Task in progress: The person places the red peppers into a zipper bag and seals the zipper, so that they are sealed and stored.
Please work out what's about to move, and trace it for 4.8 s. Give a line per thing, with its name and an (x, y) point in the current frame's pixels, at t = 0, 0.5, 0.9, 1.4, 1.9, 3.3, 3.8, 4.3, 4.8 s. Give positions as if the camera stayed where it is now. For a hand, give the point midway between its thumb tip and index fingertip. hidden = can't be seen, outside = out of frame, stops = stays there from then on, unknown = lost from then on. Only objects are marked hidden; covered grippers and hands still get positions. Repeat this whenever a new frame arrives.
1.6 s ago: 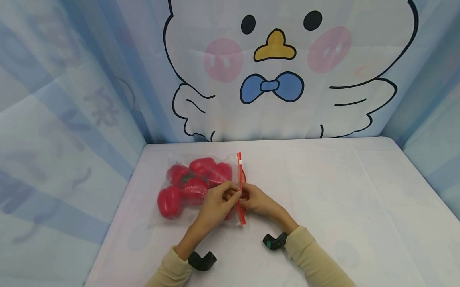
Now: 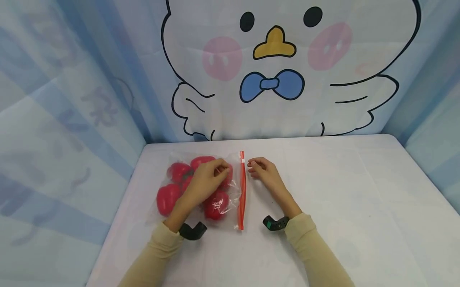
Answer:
left hand: (233, 171) (237, 151) (240, 151) (242, 155) stops
right hand: (251, 163) (244, 162) (244, 164) (244, 163) (244, 161) (243, 174) stops

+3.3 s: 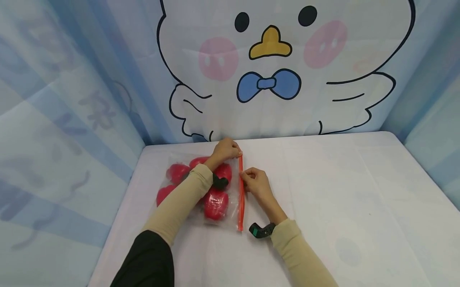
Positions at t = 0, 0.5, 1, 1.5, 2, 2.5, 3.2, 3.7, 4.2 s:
right hand: (242, 174) (241, 173) (241, 174) (242, 175) (242, 183) (243, 194) (247, 205) (249, 212) unknown

